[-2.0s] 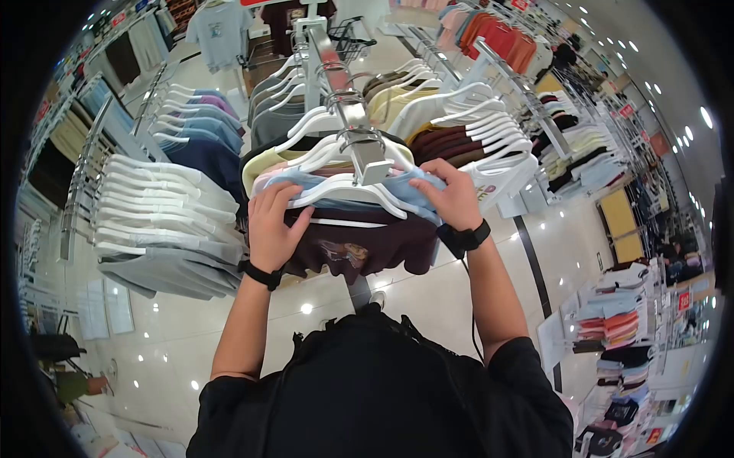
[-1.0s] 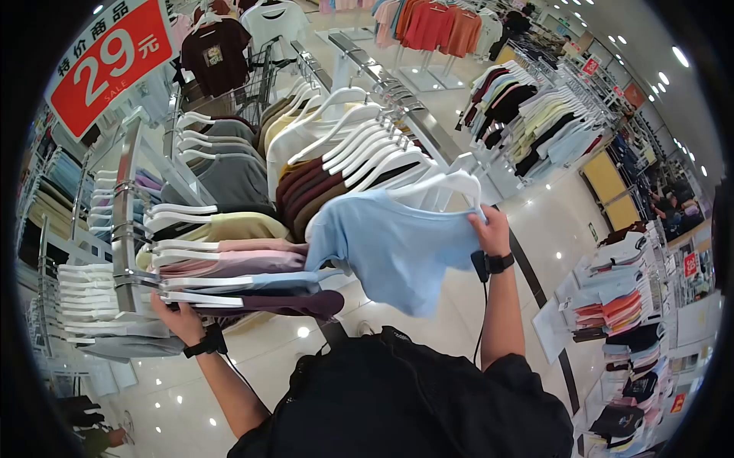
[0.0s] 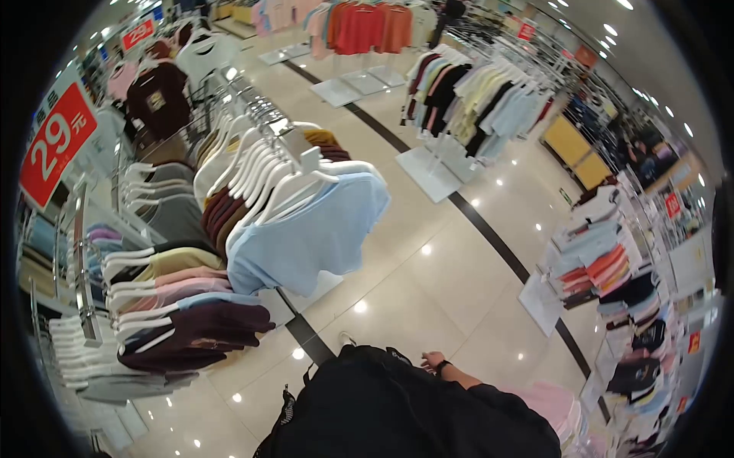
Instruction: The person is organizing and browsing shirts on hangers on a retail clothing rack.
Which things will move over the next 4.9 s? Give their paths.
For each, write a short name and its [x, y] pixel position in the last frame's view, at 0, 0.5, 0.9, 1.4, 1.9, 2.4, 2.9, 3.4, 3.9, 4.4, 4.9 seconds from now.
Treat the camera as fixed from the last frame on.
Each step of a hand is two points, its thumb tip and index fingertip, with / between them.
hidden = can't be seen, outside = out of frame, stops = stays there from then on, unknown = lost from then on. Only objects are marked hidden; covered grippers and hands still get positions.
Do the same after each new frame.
left hand: [289, 402]/[286, 401] [295, 352]/[297, 353] [323, 359]/[323, 360] [379, 283]/[379, 286] [402, 223]/[399, 228] [372, 187]/[372, 191] [363, 151]/[363, 156] [334, 117]/[335, 121] [328, 94]/[328, 97] [332, 75]/[331, 78] [347, 12]/[347, 12]
right hand: [418, 348]/[417, 352] [422, 360]/[421, 363] [460, 351]/[458, 354] [497, 294]/[493, 297] [491, 260]/[490, 263] [474, 227]/[473, 231] [448, 123]/[447, 126] [432, 88]/[432, 91] [432, 43]/[439, 42] [400, 35]/[401, 35] [390, 30]/[390, 31]

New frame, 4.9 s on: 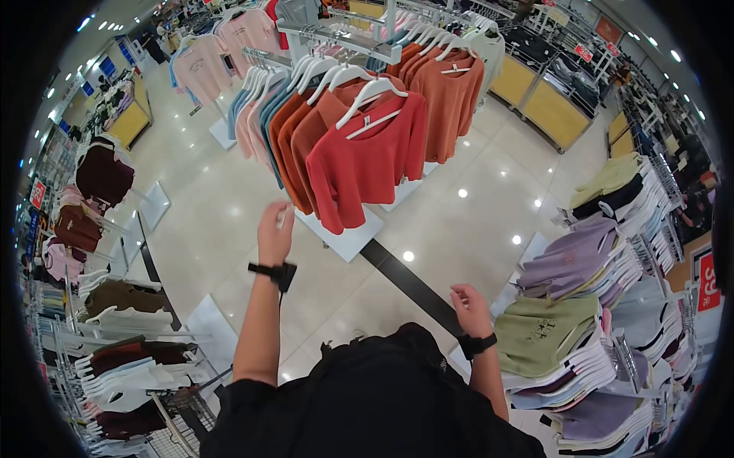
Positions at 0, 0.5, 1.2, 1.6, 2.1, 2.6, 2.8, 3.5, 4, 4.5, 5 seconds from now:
bunch of orange shirts with collared front shirt: [327, 124] [327, 124] [327, 124] [327, 124] [343, 129] [350, 122] [364, 120] [430, 154] [467, 150] [479, 133] [483, 145]
burnt-orange top on hanger: [289, 137] [289, 137] [289, 137] [289, 137] [321, 137] [340, 127] [360, 122] [420, 151] [448, 148] [461, 145] [466, 160]
left hand: [292, 209]/[289, 202] [348, 137]/[336, 143] [311, 118]/[293, 111] [309, 115]/[296, 96] [311, 115]/[301, 99] [315, 94]/[314, 84] [340, 92]/[342, 83] [307, 87]/[307, 84] [453, 100]/[452, 94] [467, 106]/[464, 106] [473, 119]/[470, 126]
right hand: [456, 290]/[455, 286] [489, 222]/[487, 219] [470, 126]/[467, 123] [462, 153]/[460, 152] [442, 111]/[440, 111] [413, 76]/[414, 64] [398, 81]/[394, 65] [472, 125]/[468, 121] [502, 117]/[500, 115] [501, 109]/[496, 104] [505, 114]/[496, 109]

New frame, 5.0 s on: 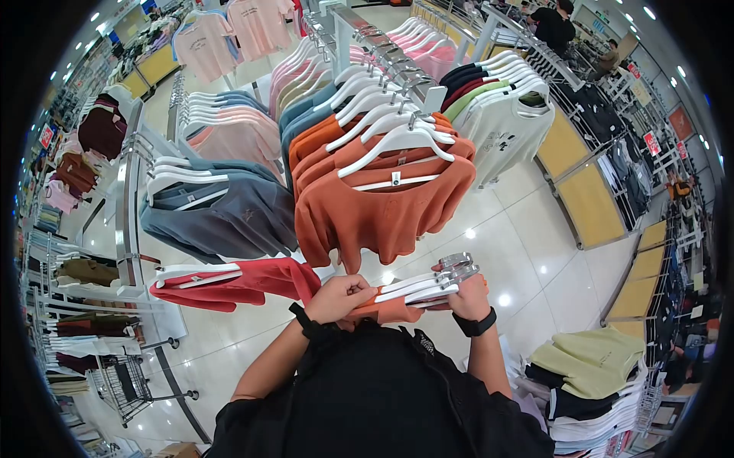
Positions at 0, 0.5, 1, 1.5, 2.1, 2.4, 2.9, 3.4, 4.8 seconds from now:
bunch of orange shirts with collared front shirt: [401, 303] [395, 281] [411, 256] [396, 223] [395, 228] [394, 213] [394, 213] [394, 213] [425, 221]
burnt-orange top on hanger: [392, 291] [381, 253] [343, 263] [332, 318] [359, 336] [345, 350] [367, 365] [448, 299] [503, 130]
bunch of rust-colored tops on hangers: [384, 200] [384, 200] [384, 200] [384, 200] [384, 200] [384, 200] [384, 200] [384, 200] [424, 181]
left hand: [373, 289]/[369, 293] [344, 255]/[340, 256] [317, 270]/[310, 273] [361, 309]/[352, 316] [351, 335]/[343, 344] [337, 362]/[332, 368] [345, 383]/[336, 386] [400, 319]/[391, 313] [385, 178]/[374, 151]
right hand: [450, 284]/[440, 271] [444, 248]/[434, 227] [482, 198]/[469, 188] [436, 136]/[422, 126] [458, 189]/[461, 179] [425, 270]/[424, 267] [407, 330]/[398, 311] [495, 279]/[492, 271] [517, 113]/[515, 107]

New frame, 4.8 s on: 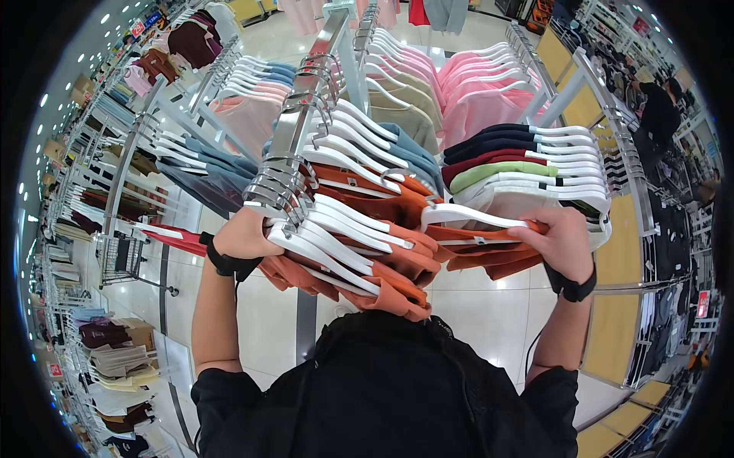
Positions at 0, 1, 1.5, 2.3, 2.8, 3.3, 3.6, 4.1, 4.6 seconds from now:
bunch of orange shirts with collared front shirt: [350, 286] [358, 282] [360, 277] [355, 276] [348, 268] [330, 260] stops
burnt-orange top on hanger: [482, 243] [384, 197] [289, 160] stops
bunch of blue-gray shirts on hangers: [396, 151] [396, 151] [371, 147] [445, 192] [448, 341] [354, 349] [294, 311] [306, 277] [243, 226]
bunch of rust-colored tops on hangers: [378, 245] [380, 239] [378, 233] [382, 232] [327, 203] [283, 199] stops
left hand: [283, 240]/[293, 206] [289, 250]/[302, 206] [290, 245]/[298, 202] [290, 242]/[297, 196] [276, 252]/[265, 204] [203, 341]/[202, 329] [175, 326]/[171, 314] [188, 250]/[182, 232] [173, 284]/[171, 275]
right hand: [519, 228]/[526, 217] [416, 196]/[426, 190] [387, 160]/[384, 134] [450, 232]/[451, 222] [464, 366]/[471, 357] [379, 378]/[384, 363] [319, 350]/[319, 331] [305, 280]/[307, 262] [227, 259]/[230, 238]

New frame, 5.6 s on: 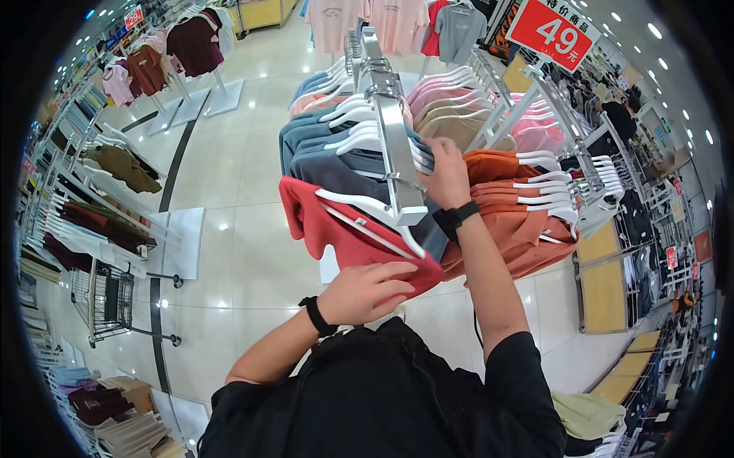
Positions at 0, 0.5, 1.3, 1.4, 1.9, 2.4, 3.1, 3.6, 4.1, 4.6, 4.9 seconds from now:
red long-sleeve top on hanger: [356, 237] [361, 255] stops
bunch of orange shirts with collared front shirt: [522, 240] [522, 240] [522, 240] [522, 240] [522, 240] [507, 240] [516, 227] [521, 249] [512, 238] [514, 216] [513, 219]
bunch of blue-gray shirts on hangers: [356, 147] [341, 163] [358, 180] stops
bunch of rust-colored tops on hangers: [507, 195] [507, 195] [507, 195] [507, 195] [507, 195] [507, 195] [522, 191] [528, 200] [523, 189] [522, 174] [521, 173]
left hand: [401, 296]/[408, 288] [314, 272]/[319, 261] [341, 284]/[344, 274] [343, 288]/[345, 278] [410, 313]/[413, 303] [523, 257]/[534, 236] [536, 200]/[542, 167] [536, 211]/[539, 178] [531, 200]/[535, 167] [528, 188]/[529, 156] [526, 182]/[530, 152]
right hand: [419, 172]/[423, 146] [411, 175]/[399, 142] [414, 194]/[408, 160] [424, 197]/[423, 163] [541, 248]/[548, 240] [558, 209]/[565, 190] [558, 195]/[564, 171] [561, 229]/[573, 197] [551, 216]/[568, 185] [549, 191]/[562, 158] [550, 187]/[560, 159]

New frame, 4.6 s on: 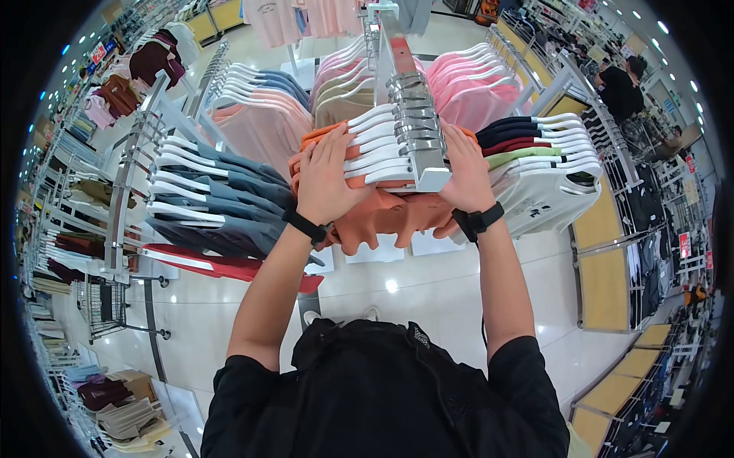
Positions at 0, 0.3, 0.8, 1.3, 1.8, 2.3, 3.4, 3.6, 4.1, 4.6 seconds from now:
bunch of orange shirts with collared front shirt: [390, 215] [385, 223] [387, 256] [389, 249] [388, 246] [385, 242] [389, 261] [390, 262] [389, 264] [390, 272]
bunch of rust-colored tops on hangers: [381, 158] [377, 157] [382, 174] [382, 175] [383, 165] [382, 167] [384, 179] stops
left hand: [368, 181]/[354, 134] [360, 172]/[347, 129] [367, 196]/[354, 155] [369, 204]/[357, 164] [374, 197]/[356, 148] [374, 196]/[354, 151] [376, 214]/[358, 167] [373, 214]/[359, 168] [373, 215]/[360, 171] [375, 222]/[372, 177]
right hand: [421, 177]/[435, 120] [426, 171]/[431, 124] [426, 184]/[440, 148] [432, 200]/[441, 156] [422, 196]/[431, 146] [421, 191]/[431, 148] [427, 207]/[438, 162] [427, 208]/[437, 161] [431, 211]/[437, 172] [432, 217]/[440, 181]

